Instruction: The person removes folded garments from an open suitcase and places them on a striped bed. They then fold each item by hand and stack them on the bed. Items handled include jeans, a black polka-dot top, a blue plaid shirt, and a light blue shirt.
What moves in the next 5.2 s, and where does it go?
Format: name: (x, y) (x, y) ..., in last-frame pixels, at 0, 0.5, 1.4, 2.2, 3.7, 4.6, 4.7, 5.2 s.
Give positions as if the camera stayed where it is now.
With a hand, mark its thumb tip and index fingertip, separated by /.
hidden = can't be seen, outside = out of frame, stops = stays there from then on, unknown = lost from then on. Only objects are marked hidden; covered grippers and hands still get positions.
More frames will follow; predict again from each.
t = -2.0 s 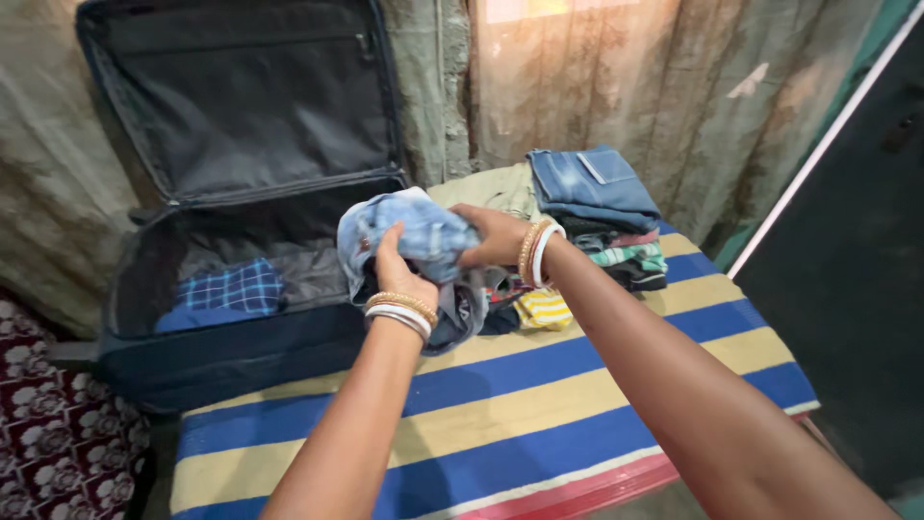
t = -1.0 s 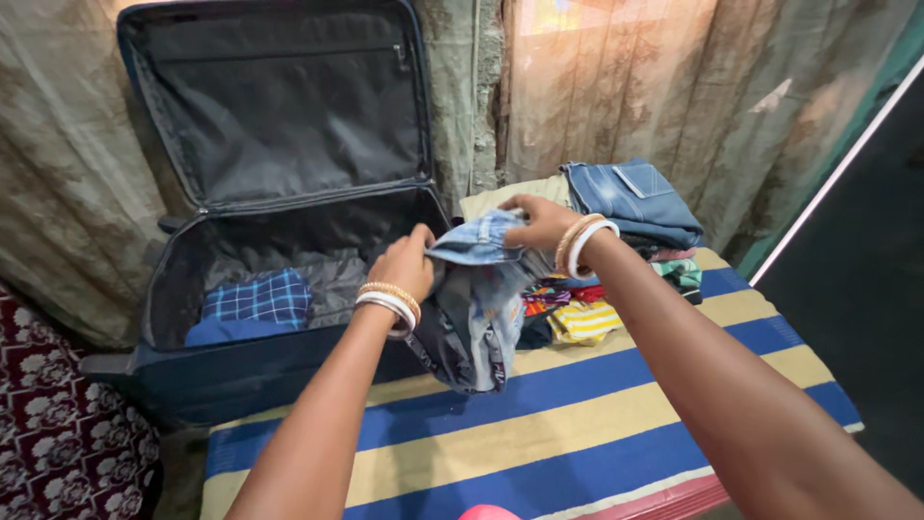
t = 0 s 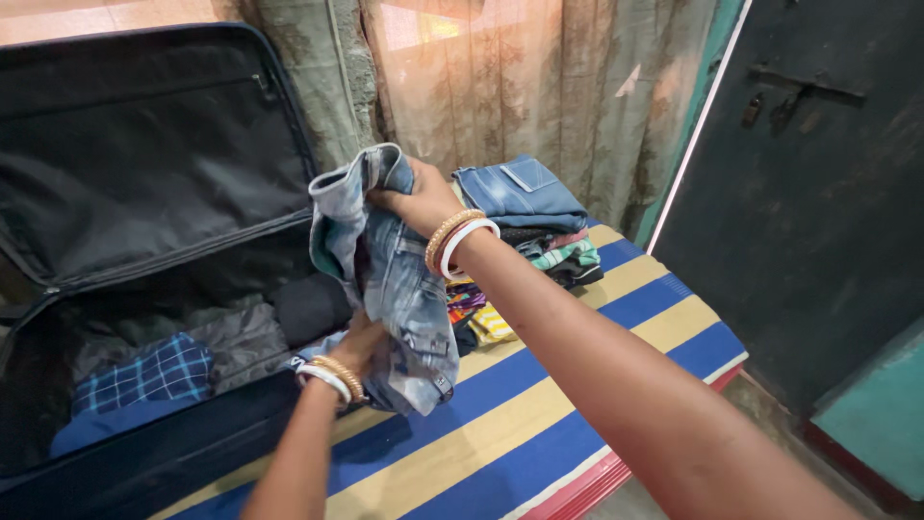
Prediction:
light blue distressed embroidered jeans: (397, 282) (441, 261) (461, 306) (403, 330) (401, 373) (397, 366) (394, 360) (401, 346)
left hand: (392, 313)/(383, 293) (464, 269)/(492, 261) (428, 252)/(412, 214) (324, 242)/(323, 239) (341, 294)/(333, 279) (322, 273)/(332, 270) (319, 269)/(328, 264) (365, 272)/(354, 216)
right hand: (370, 197)/(367, 179) (418, 179)/(415, 165) (432, 244)/(417, 234) (402, 297)/(395, 225) (397, 293)/(395, 263) (357, 307)/(351, 265) (352, 311)/(346, 253) (354, 240)/(360, 224)

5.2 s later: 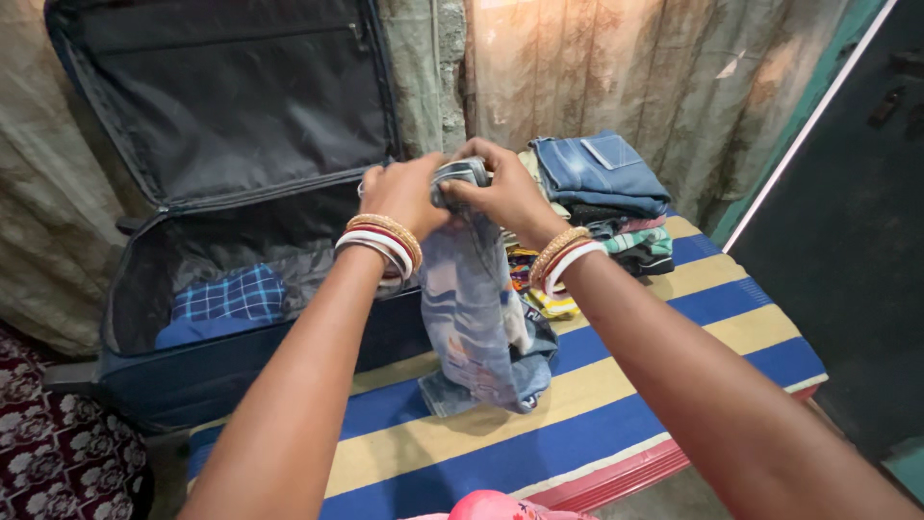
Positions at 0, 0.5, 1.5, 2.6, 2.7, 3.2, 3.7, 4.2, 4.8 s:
light blue distressed embroidered jeans: (474, 296) (451, 265) (463, 276) (465, 255) (464, 255) (467, 273) (478, 263) (485, 265) (493, 257)
left hand: (447, 222)/(442, 166) (410, 152)/(371, 115) (479, 187)/(470, 170) (412, 188)/(433, 189) (394, 186)/(421, 185) (402, 183)/(424, 184) (411, 161)/(437, 166) (440, 184)/(448, 182) (466, 161)/(471, 159)
right hand: (444, 188)/(451, 172) (476, 284)/(471, 261) (479, 198)/(470, 216) (524, 130)/(488, 147) (524, 129)/(490, 152) (520, 145)/(493, 171) (529, 134)/(498, 157) (511, 160)/(499, 161) (523, 167)/(564, 136)

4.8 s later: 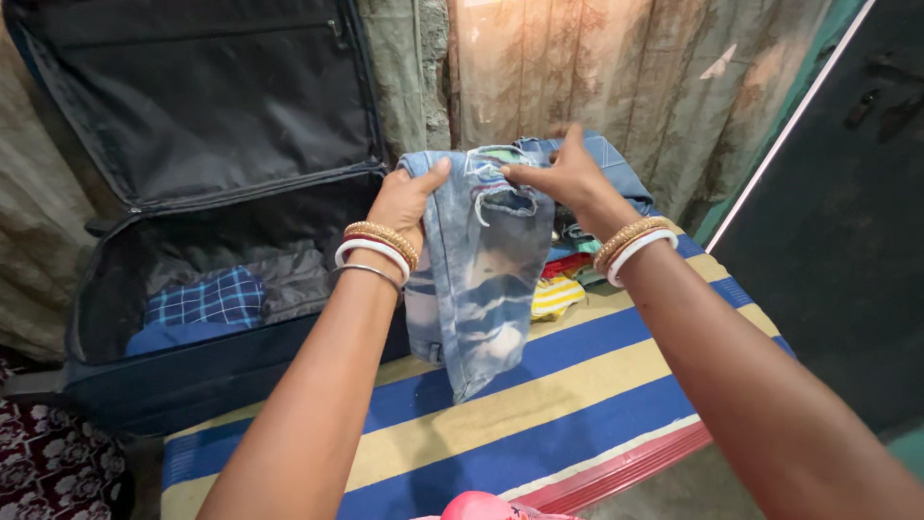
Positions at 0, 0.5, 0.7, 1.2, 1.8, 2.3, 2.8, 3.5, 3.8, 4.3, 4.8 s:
light blue distressed embroidered jeans: (476, 260) (481, 267) (487, 270) (487, 264) (415, 159) (463, 243) (492, 234) (499, 225) (502, 224) (507, 230) (508, 160)
left hand: (447, 163)/(452, 161) (468, 159)/(472, 166) (443, 177)/(412, 165) (477, 247)/(443, 188) (393, 118)/(373, 112) (433, 108)/(426, 111) (437, 173)/(445, 173) (454, 156)/(458, 155) (460, 163)/(462, 164) (489, 146)/(494, 149) (419, 147)/(426, 159)
right hand: (506, 168)/(547, 136) (494, 206)/(493, 175) (497, 205)/(495, 180) (473, 183)/(461, 158) (420, 196)/(445, 145) (473, 173)/(467, 175) (530, 139)/(513, 152) (538, 164)/(528, 162) (535, 154)/(535, 143) (509, 222)/(503, 144) (533, 118)/(528, 120)

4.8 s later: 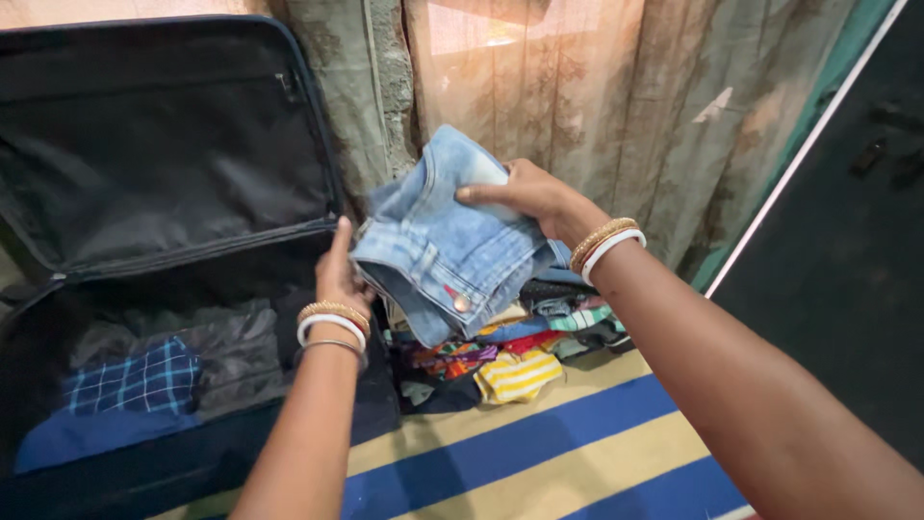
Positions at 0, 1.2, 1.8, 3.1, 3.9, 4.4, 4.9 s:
light blue distressed embroidered jeans: (448, 238) (498, 211) (533, 193) (538, 215) stops
left hand: (345, 223)/(361, 232) (451, 224)/(461, 221) (493, 217)/(504, 208) (533, 222)/(510, 187) (531, 227)/(510, 196) (506, 230)/(490, 219) (471, 234)/(462, 227)
right hand: (462, 198)/(465, 196) (514, 270)/(476, 203) (549, 217)/(513, 192) (532, 208)/(535, 188) (532, 220)/(538, 193) (520, 221)/(529, 207) (511, 225)/(523, 214)

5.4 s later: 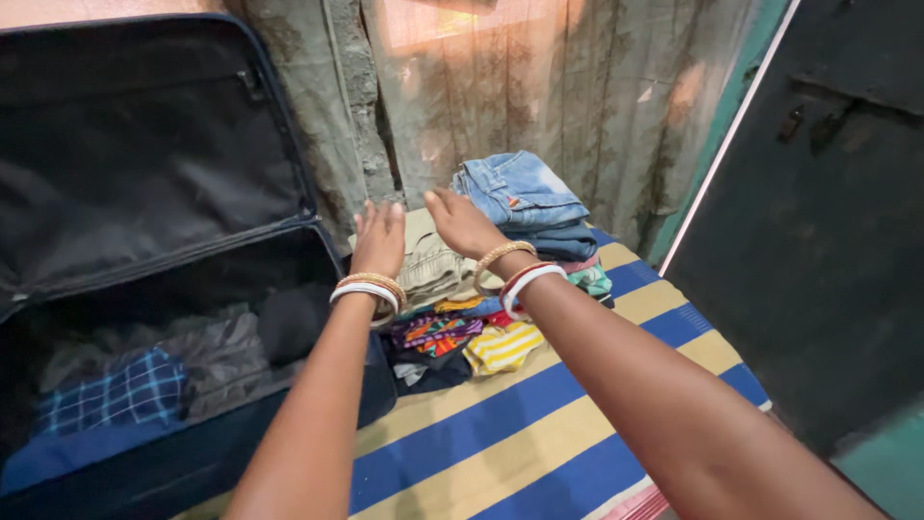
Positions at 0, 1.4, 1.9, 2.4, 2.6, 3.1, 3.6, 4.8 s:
plain royal blue garment: hidden (107, 459) (107, 459) (107, 459) (107, 459) (99, 457) (24, 379) (298, 329)
left hand: (398, 209)/(385, 202) outside outside (99, 419)/(84, 417) (102, 469)/(86, 439) (96, 463)/(92, 431) outside (241, 290)/(286, 289)
right hand: (429, 198)/(437, 191) (99, 298)/(125, 304) (61, 320)/(92, 329) (106, 413)/(139, 400) (113, 461)/(143, 431) (97, 481)/(140, 437) (5, 365)/(61, 355) (294, 284)/(291, 286)

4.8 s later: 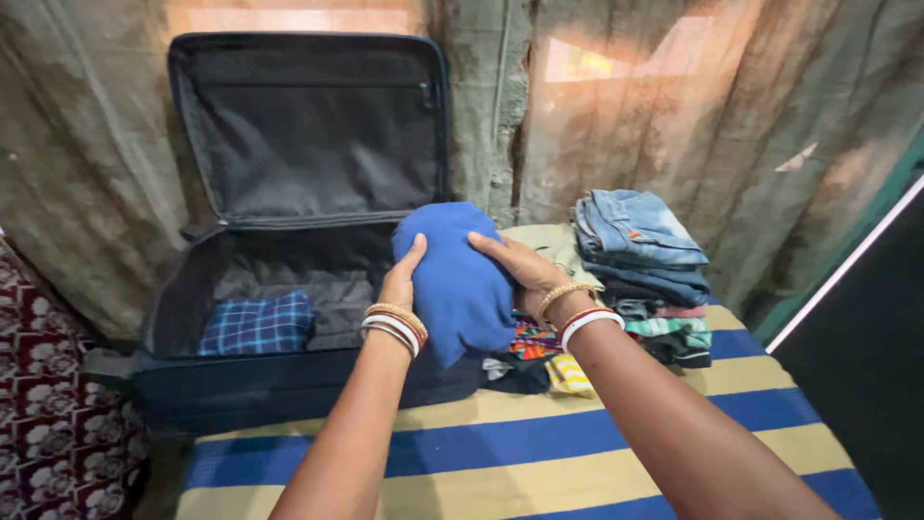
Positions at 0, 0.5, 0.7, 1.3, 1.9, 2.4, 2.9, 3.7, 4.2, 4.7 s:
plain royal blue garment: (453, 277) (523, 256) (531, 249) (532, 243) (538, 254) stops
blue plaid shirt: (257, 325) (257, 325) (257, 325) (257, 325) (257, 325) (257, 325) (257, 325) (257, 325) (261, 344) (271, 278)
left hand: (420, 235)/(442, 246) (496, 217)/(503, 236) (508, 217)/(505, 229) (537, 229)/(521, 222) (538, 238)/(522, 233) (472, 227)/(463, 226) (340, 228)/(336, 231) (253, 294)/(250, 307) (265, 311)/(252, 330) (276, 260)/(270, 282)
right hand: (471, 237)/(456, 242) (538, 225)/(529, 218) (546, 219)/(544, 209) (537, 238)/(536, 221) (539, 246)/(539, 230) (498, 225)/(496, 222) (374, 230)/(379, 230) (304, 307)/(319, 308) (266, 332)/(295, 330) (288, 252)/(293, 258)

